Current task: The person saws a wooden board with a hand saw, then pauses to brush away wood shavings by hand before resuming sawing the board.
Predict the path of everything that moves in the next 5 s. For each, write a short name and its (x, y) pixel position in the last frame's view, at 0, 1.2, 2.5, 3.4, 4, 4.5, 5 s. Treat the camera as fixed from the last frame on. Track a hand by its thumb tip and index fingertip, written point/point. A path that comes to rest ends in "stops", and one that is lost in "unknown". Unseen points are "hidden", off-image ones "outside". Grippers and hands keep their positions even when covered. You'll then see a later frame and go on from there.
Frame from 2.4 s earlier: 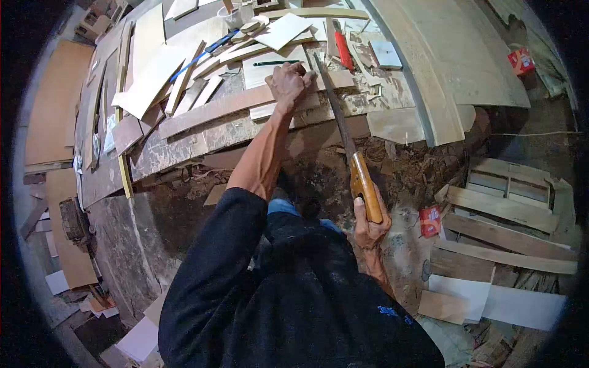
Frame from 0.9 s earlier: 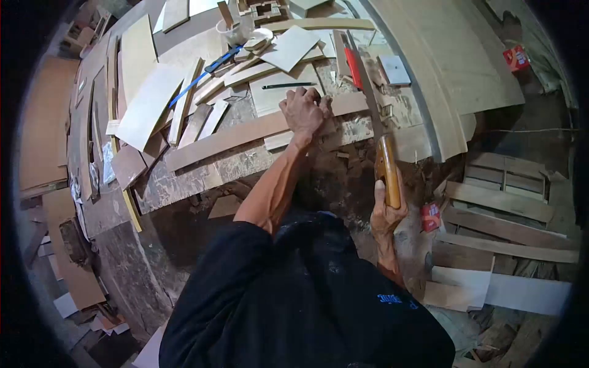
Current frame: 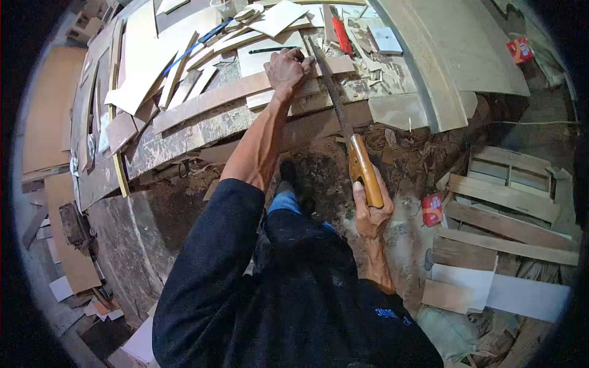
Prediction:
right hand: (358, 183)/(372, 163) (361, 180)/(370, 159) (362, 195)/(371, 172) (364, 185)/(371, 161) (365, 189)/(371, 165) (371, 183)/(380, 163) (364, 191)/(373, 171)

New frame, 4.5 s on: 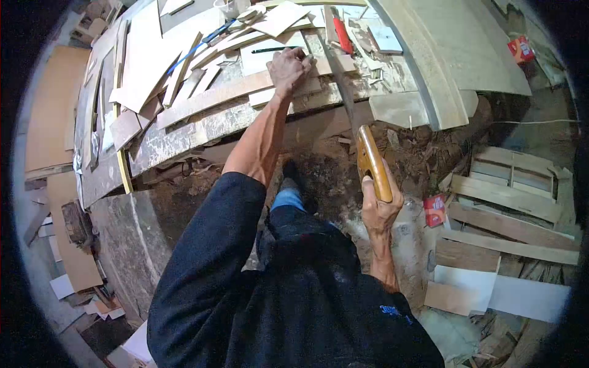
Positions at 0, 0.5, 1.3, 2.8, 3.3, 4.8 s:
right hand: (371, 178)/(380, 158) (365, 186)/(373, 166) (367, 182)/(372, 160) (364, 172)/(370, 147) (365, 180)/(373, 156) (364, 179)/(372, 156)

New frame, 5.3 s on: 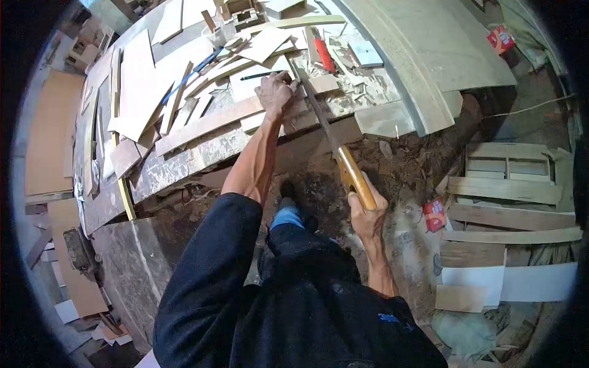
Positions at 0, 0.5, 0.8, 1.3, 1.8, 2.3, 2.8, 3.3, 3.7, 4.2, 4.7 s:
hand saw with wooden handle: (331, 138) (335, 149) (333, 142) (333, 148) (331, 130) (329, 136) (330, 142) (324, 131) (323, 130) (321, 126) (319, 124)
right hand: (355, 195)/(362, 172) (360, 208)/(367, 185) (356, 199)/(359, 176) (358, 204)/(363, 181) (349, 184)/(357, 162) (352, 191)/(359, 168) (352, 197)/(358, 173) (347, 185)/(351, 161) (346, 184)/(350, 161) (340, 180)/(347, 155) (338, 178)/(346, 150)

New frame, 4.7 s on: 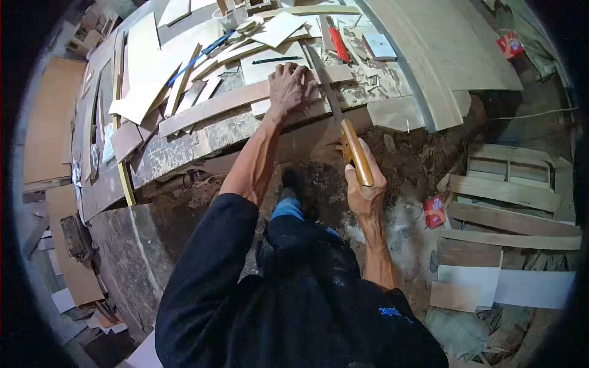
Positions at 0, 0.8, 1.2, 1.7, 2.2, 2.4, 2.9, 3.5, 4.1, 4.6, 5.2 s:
hand saw with wooden handle: (337, 112) (344, 132) (346, 136) (344, 135) (342, 129) (342, 126) (341, 125) (342, 131) (338, 121) (332, 112) (338, 119)
right hand: (353, 168)/(363, 140) (361, 191)/(370, 164) (364, 197)/(373, 170) (363, 195)/(369, 166) (360, 186)/(367, 156) (359, 185)/(365, 153) (358, 184)/(362, 152) (360, 185)/(364, 152) (356, 179)/(361, 150) (348, 167)/(357, 139) (356, 175)/(364, 148)

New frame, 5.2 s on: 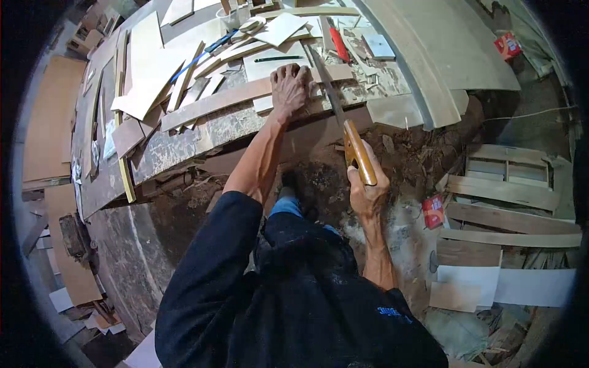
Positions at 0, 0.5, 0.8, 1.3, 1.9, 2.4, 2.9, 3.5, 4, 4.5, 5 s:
hand saw with wooden handle: (339, 113) (347, 136) (338, 113) (341, 121) (342, 128) (336, 109) (339, 110) (343, 127) (336, 109) (340, 123) (343, 132)
right hand: (357, 167)/(364, 141) (364, 196)/(370, 168) (355, 169)/(359, 139) (357, 176)/(361, 147) (358, 184)/(365, 156) (351, 167)/(355, 138) (353, 165)/(357, 136) (356, 184)/(361, 156) (351, 167)/(355, 139) (355, 177)/(359, 150) (358, 189)/(365, 164)

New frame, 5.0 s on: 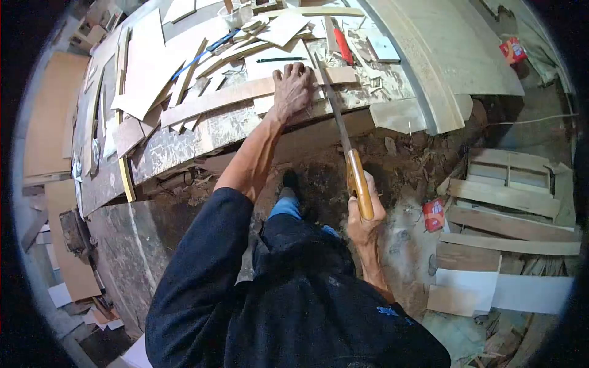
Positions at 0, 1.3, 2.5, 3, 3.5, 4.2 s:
hand saw with wooden handle: (345, 138) (343, 130) (343, 130) (362, 106) (351, 112) (344, 113)
right hand: (358, 197)/(367, 172) (355, 186)/(363, 159) (355, 188)/(365, 161) (368, 168)/(381, 144) (360, 169)/(370, 147) (354, 169)/(363, 145)

